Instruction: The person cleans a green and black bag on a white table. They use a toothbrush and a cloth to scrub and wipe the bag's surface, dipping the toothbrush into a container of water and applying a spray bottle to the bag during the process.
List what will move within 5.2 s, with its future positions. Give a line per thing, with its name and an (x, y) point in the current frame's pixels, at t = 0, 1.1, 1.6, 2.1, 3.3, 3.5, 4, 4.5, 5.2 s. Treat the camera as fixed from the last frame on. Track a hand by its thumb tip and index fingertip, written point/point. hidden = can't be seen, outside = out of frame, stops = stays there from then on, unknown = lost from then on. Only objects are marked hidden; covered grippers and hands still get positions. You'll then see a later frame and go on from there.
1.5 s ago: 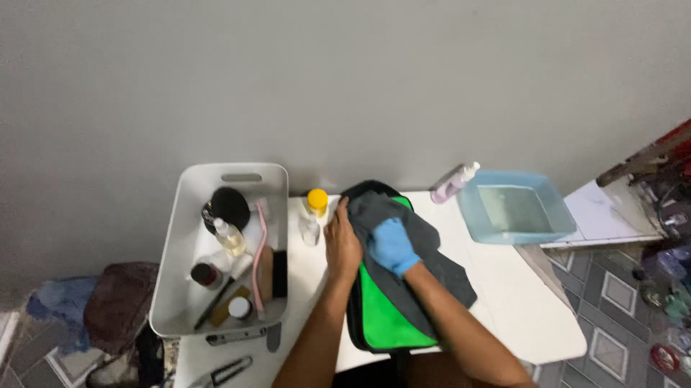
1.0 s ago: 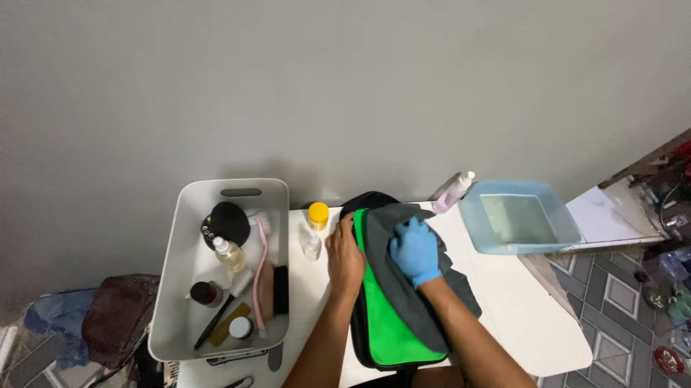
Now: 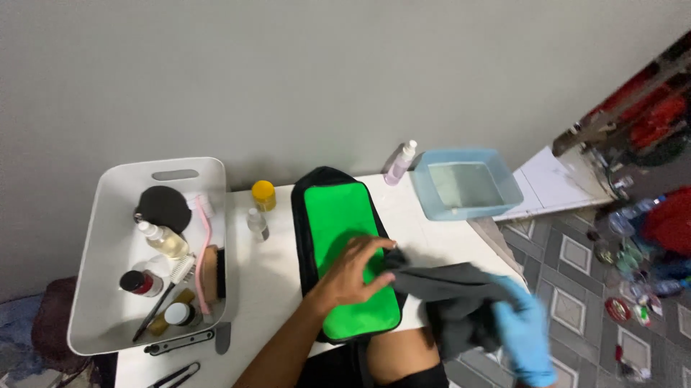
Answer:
dark gray cloth: (459, 302) (469, 285) stops
clear toothbrush: hidden (466, 199) (460, 181) (448, 188) (459, 178) (453, 183) (480, 197) (473, 200) (339, 213)
left hand: (392, 276)/(393, 248) (331, 217)/(339, 208) (325, 215)/(333, 205) (325, 213)/(335, 206) (326, 215)/(334, 207) (325, 214)/(334, 207) (326, 216)/(334, 207) (322, 213)/(331, 206) (295, 205)/(300, 200)
right hand: (498, 307)/(485, 275) (463, 209)/(454, 204) (462, 190)/(461, 186) (447, 194)/(446, 191) (460, 182)/(457, 179) (454, 185)/(451, 182) (489, 213)/(487, 195) (480, 221)/(472, 202) (349, 220)/(344, 217)

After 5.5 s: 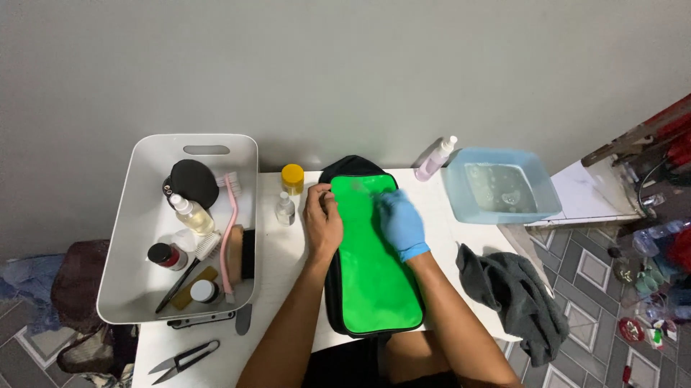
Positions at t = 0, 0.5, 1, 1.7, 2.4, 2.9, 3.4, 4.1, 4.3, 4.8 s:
clear toothbrush: (371, 195) (370, 189) (370, 191) (365, 223) (400, 214) (400, 193) (365, 202) (363, 202) (379, 192) (365, 192)
right hand: (379, 206)/(376, 202) (380, 204)/(378, 200) (377, 203)/(376, 200) (378, 234)/(367, 226) (407, 229)/(401, 223) (403, 202)/(398, 195) (370, 214)/(366, 207) (369, 216)/(362, 211) (387, 204)/(380, 199) (375, 205)/(366, 195)

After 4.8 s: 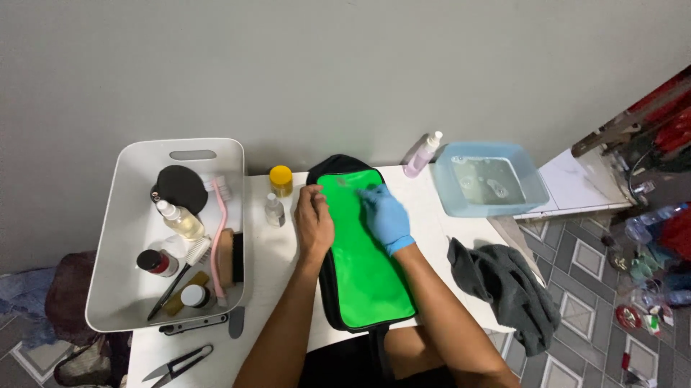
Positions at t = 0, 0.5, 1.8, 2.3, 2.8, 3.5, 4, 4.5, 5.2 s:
clear toothbrush: (356, 191) (377, 193) (374, 238) (553, 239) (380, 211) (352, 199) (349, 218) (384, 239) (364, 228)
left hand: (317, 196)/(321, 189) (315, 195)/(322, 190) (318, 196)/(323, 191) (322, 196)/(325, 190) (316, 195)/(320, 187) (315, 197)/(320, 189) (317, 199)/(321, 192) (337, 219)/(340, 211) (345, 222)/(343, 205)
right hand: (367, 203)/(358, 193) (389, 206)/(381, 198) (390, 250)/(376, 241) (540, 252)/(559, 231) (394, 231)/(384, 217) (357, 216)/(351, 202) (357, 227)/(345, 215) (401, 258)/(397, 249) (373, 241)/(364, 230)

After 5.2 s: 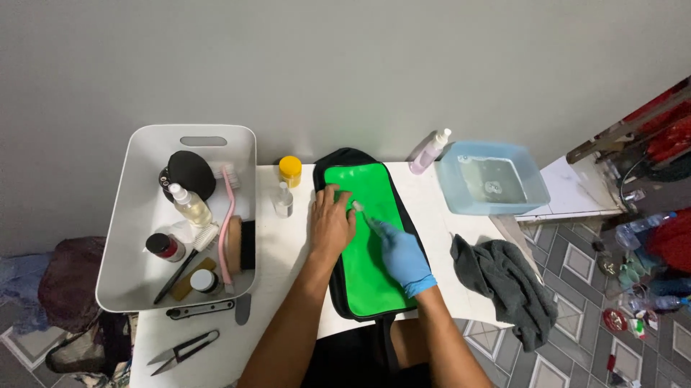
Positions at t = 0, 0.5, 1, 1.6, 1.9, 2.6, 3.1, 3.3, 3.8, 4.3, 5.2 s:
clear toothbrush: (369, 220) (389, 220) (384, 222) (385, 214) (371, 201) (382, 197) (386, 200) (372, 202) (378, 204) (504, 219) (474, 181)
left hand: (351, 213)/(350, 197) (339, 209)/(345, 207) (344, 200)/(345, 205) (349, 197)/(350, 194) (345, 203)/(335, 165) (337, 201)/(337, 167) (338, 201)/(338, 170) (337, 200)/(337, 170) (338, 197)/(337, 170) (339, 191)/(338, 166) (341, 205)/(341, 178)
right hand: (379, 233)/(369, 222) (403, 234)/(397, 227) (400, 238)/(394, 233) (395, 223)/(394, 225) (377, 198)/(369, 199) (393, 192)/(381, 190) (392, 200)/(383, 197) (376, 212)/(370, 199) (388, 211)/(375, 208) (504, 233)/(506, 229) (477, 187)/(474, 180)

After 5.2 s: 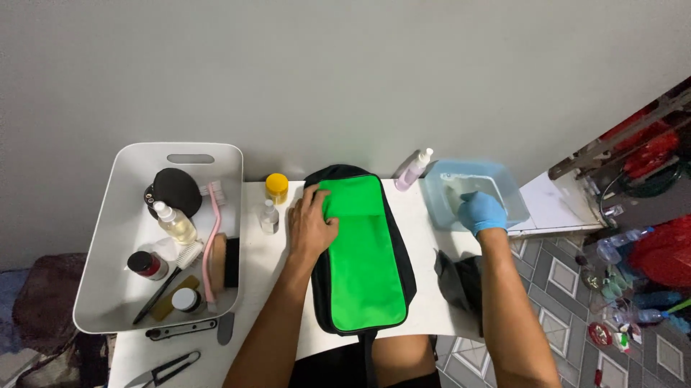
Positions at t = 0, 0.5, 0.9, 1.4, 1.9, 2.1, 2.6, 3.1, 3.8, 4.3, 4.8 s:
clear toothbrush: (459, 198) (497, 234) (458, 244) (343, 233) (346, 229) (346, 224) (361, 224) (359, 236) (359, 248) (368, 222) (367, 202)
left hand: (329, 222)/(329, 195) (330, 220)/(327, 198) (332, 218)/(329, 198) (314, 209)/(318, 179) (319, 209)/(317, 178) (319, 211)/(320, 181) (322, 212)/(324, 186) (321, 213)/(320, 186) stops
right hand: (461, 205)/(459, 197) (497, 247)/(495, 244) (460, 261)/(454, 240) (345, 243)/(335, 235) (351, 231)/(341, 230) (348, 234)/(341, 242) (363, 227)/(358, 227) (362, 241)/(350, 243) (368, 259)/(363, 256) (380, 245)/(373, 226) (375, 221)/(370, 207)

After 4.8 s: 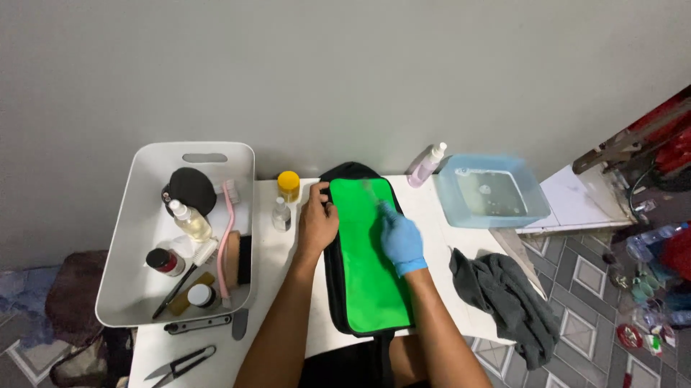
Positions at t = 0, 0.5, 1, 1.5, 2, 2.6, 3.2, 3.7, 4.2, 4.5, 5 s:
clear toothbrush: (377, 200) (384, 208) (444, 238) (476, 244) (486, 225) (391, 244) (373, 216) (402, 225) (497, 254) (521, 208) (575, 208)
left hand: (328, 207)/(327, 184) (332, 205)/(327, 185) (331, 206)/(327, 188) (334, 204)/(328, 187) (335, 207)/(329, 186) (342, 227)/(343, 186) (362, 212)/(367, 201) (373, 220)/(383, 217) (364, 211)/(376, 212) stops
right hand: (385, 220)/(379, 206) (395, 229)/(389, 215) (438, 246)/(432, 234) (483, 255)/(485, 269) (489, 257)/(474, 248) (403, 256)/(401, 249) (387, 233)/(378, 225) (409, 244)/(403, 240) (498, 259)/(486, 261) (515, 212)/(515, 217) (580, 232)/(566, 252)

